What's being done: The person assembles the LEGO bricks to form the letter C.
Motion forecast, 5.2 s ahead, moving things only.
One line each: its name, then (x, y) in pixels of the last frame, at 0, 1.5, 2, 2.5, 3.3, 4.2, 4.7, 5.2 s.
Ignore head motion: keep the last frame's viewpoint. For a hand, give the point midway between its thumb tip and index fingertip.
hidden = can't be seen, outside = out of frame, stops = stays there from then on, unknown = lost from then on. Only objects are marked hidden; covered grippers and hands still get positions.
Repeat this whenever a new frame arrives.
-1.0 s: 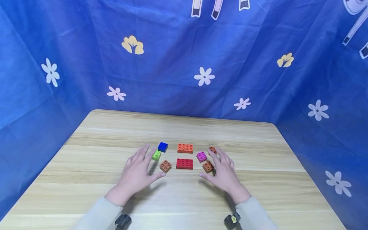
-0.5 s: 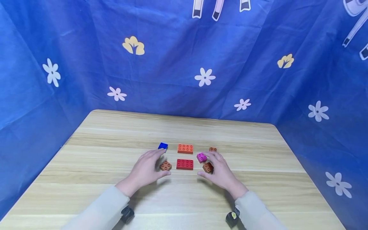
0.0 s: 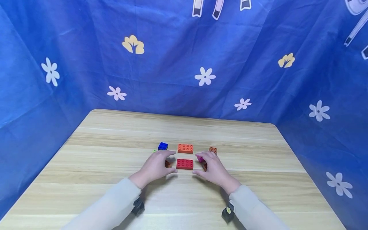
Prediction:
red 2x4 brick: (185, 164) (185, 166) (184, 177) (184, 187) stops
left hand: (167, 162) (169, 166) (166, 179) (166, 190) (168, 191) unknown
right hand: (185, 164) (181, 167) (180, 178) (180, 189) (181, 190) (194, 177) (200, 169) (198, 170)

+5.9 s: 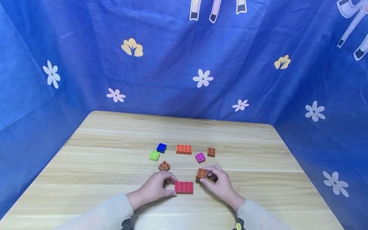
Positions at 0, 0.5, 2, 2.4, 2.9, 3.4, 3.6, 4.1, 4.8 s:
brown 2x2 brick: (202, 174) (197, 181) (194, 185) stops
brown 2x2 brick: (164, 166) (164, 166) (164, 166) (164, 166) (164, 167) (167, 171) (170, 175) (173, 182) (174, 184)
left hand: (167, 190) (167, 190) (160, 177) (154, 167) (155, 168) (157, 172) (160, 177) (164, 184) (166, 187)
right hand: (192, 176) (187, 183) (184, 188) stops

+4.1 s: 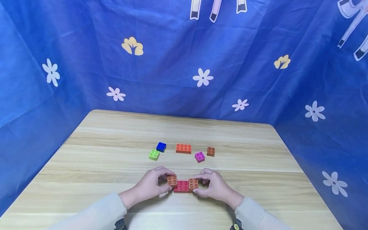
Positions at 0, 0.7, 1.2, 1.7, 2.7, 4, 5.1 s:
magenta 2x2 brick: (200, 157) (200, 157) (200, 157) (200, 157) (200, 157) (195, 160) (175, 180)
right hand: (183, 187) (183, 187) (183, 187) (183, 187) (192, 162) (186, 162) (166, 182)

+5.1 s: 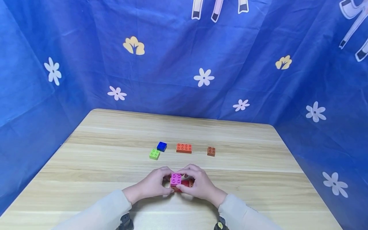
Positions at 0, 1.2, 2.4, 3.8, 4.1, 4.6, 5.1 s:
lime green 2x2 brick: (155, 154) (155, 154) (155, 154) (167, 169) (173, 176) (176, 177) (176, 177)
left hand: (165, 186) (161, 184) (146, 154) (158, 171) (165, 178) (167, 178) (167, 181)

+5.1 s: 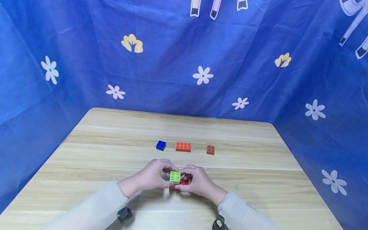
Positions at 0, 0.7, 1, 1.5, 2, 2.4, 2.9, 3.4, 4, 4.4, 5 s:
blue 2x2 brick: (161, 146) (161, 146) (161, 146) (161, 146) (161, 146) (161, 146) (162, 145) (162, 148) (171, 161) (174, 169) (175, 172)
left hand: (166, 180) (165, 179) (165, 180) (153, 162) (148, 147) (151, 145) (153, 146) (153, 149) (162, 162) (165, 171) (167, 175)

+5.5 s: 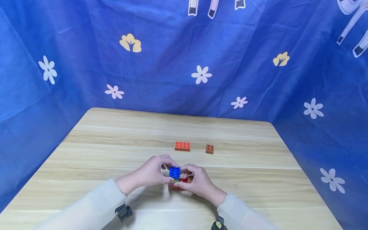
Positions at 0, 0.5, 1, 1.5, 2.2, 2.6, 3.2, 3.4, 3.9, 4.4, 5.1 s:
orange 2x4 brick: (182, 146) (182, 146) (182, 146) (182, 146) (182, 146) (182, 146) (184, 146) (184, 147) (186, 155) (186, 166) (185, 170)
right hand: (168, 180) (166, 180) (167, 180) (176, 169) (176, 149) unknown

